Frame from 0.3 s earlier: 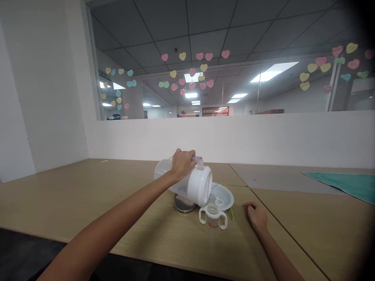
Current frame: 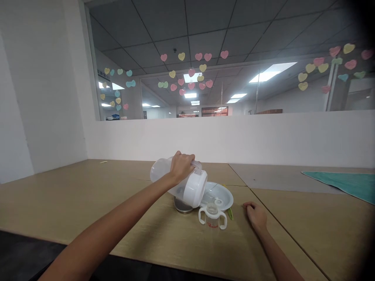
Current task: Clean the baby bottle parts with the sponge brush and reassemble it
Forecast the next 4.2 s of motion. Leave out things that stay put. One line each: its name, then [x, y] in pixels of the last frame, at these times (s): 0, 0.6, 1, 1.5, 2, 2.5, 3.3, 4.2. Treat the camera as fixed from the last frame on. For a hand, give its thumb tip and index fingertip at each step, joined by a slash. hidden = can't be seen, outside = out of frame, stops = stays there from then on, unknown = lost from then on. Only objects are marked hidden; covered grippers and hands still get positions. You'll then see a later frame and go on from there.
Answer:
translucent lidded pitcher: [180, 182] [178, 180] [174, 181] [184, 184] [169, 185] [166, 186] [161, 186] [161, 186]
yellow sponge brush with green handle: [230, 211] [230, 211] [230, 211] [230, 211] [230, 211] [230, 211] [230, 211] [237, 197]
left hand: [197, 161]/[192, 165] [189, 157]/[187, 162] [183, 155]/[179, 161] [194, 158]/[189, 163] [166, 159]/[165, 164] unknown
right hand: [250, 207]/[244, 205] [249, 207]/[243, 205] [249, 207]/[243, 205] [249, 207]/[243, 206] [248, 206]/[242, 205] [242, 205]/[237, 206] [239, 204]/[235, 202] [246, 203]/[243, 203]

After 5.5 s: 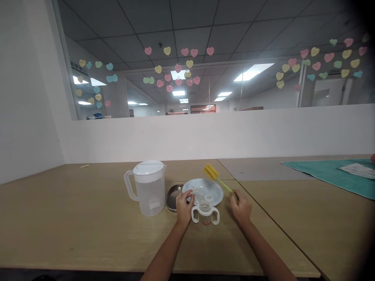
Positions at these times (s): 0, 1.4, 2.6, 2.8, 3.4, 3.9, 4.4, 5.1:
yellow sponge brush with green handle: [223, 184] [214, 190] [213, 195] [214, 195] [215, 191] [216, 188] [227, 186] [221, 189]
clear silicone nipple: [190, 197] [189, 193] [187, 189] [185, 187] [170, 183] [176, 192] hidden hidden
clear plastic bottle cap: [200, 197] [200, 197] [200, 197] [200, 197] [200, 197] [200, 197] [199, 194] [195, 189]
left hand: [193, 195]/[192, 190] [192, 194]/[192, 194] [189, 192]/[189, 191] [188, 191]/[187, 191] [173, 187]/[172, 185] [176, 197]/[179, 192] [198, 192]/[202, 190] [193, 195]/[195, 185]
right hand: [232, 193]/[230, 192] [230, 197]/[226, 196] [227, 201]/[222, 199] [227, 201]/[223, 200] [230, 198]/[226, 198] stops

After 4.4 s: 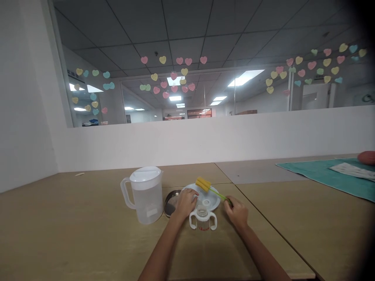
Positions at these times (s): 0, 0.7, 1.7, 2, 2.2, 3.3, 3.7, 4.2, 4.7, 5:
yellow sponge brush with green handle: [214, 192] [215, 194] [210, 201] [208, 194] [204, 199] [215, 189] [215, 188] [213, 193] [214, 192] [210, 195]
clear plastic bottle cap: [197, 200] [193, 194] [196, 197] [192, 187] [188, 194] [179, 198] [174, 198] stops
small bottle straw with white tip: hidden hidden hidden hidden hidden hidden [197, 204] [192, 187] [184, 186] [174, 211]
left hand: [195, 198]/[199, 196] [191, 200]/[192, 191] [194, 186]/[197, 187] [185, 191]/[182, 187] [182, 191]/[181, 186] [180, 193]/[183, 185] [199, 208]/[198, 206] [197, 185]/[196, 186] [186, 187]/[184, 189] [173, 199]/[175, 193]
right hand: [227, 200]/[225, 199] [226, 200]/[224, 200] [225, 206]/[221, 203] [221, 203]/[218, 200] [216, 205]/[214, 202] [226, 199]/[225, 196] [226, 199]/[226, 196] [225, 202]/[222, 199] [228, 201]/[226, 201] [225, 202]/[223, 203]

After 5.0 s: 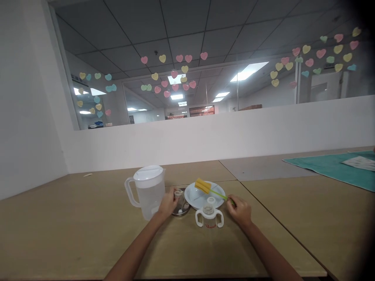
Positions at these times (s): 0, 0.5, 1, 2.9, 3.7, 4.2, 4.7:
white screw collar ring: [211, 201] [211, 201] [211, 200] [180, 202] [176, 205] [175, 208] [175, 208]
left hand: [178, 197]/[179, 191] [176, 203]/[184, 194] [211, 205]/[211, 203] [180, 202]/[180, 200] [180, 200]/[179, 197] [202, 203]/[204, 198] [219, 228]/[213, 207]

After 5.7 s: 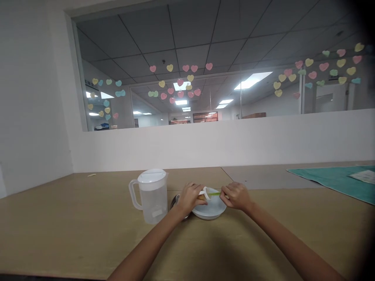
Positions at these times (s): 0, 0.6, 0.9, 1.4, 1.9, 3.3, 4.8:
yellow sponge brush with green handle: [213, 194] [237, 205] [232, 220] [230, 223] stops
baby bottle with white handles: [200, 195] [193, 191] [207, 220] [205, 225] stops
thin wire cleaning brush: hidden [209, 198] [209, 198] [209, 198] [202, 202] [203, 191] [196, 197]
left hand: [207, 205]/[206, 190] [198, 194]/[190, 179] [210, 220]/[200, 199] [195, 213]/[191, 201] [187, 210]/[186, 209] [198, 197]/[202, 197] [202, 201]/[206, 203]
right hand: [223, 190]/[226, 195] [246, 205]/[247, 212] [234, 220]/[239, 227] [229, 198]/[230, 204] [209, 201]/[204, 202] [213, 189]/[214, 188] [220, 201]/[215, 206]

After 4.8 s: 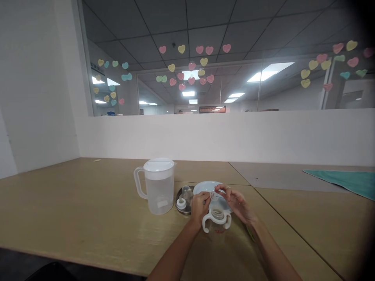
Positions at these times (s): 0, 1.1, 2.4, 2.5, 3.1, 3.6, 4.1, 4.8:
thin wire cleaning brush: [217, 192] [220, 193] [219, 192] [219, 192] [217, 193] [222, 190] [221, 192] [228, 194]
right hand: [239, 199]/[230, 203] [237, 197]/[221, 183] [225, 193]/[222, 182] [224, 193]/[221, 182] [214, 199]/[213, 196] [227, 189]/[225, 189] [221, 191]/[219, 193] [242, 188]/[242, 191]

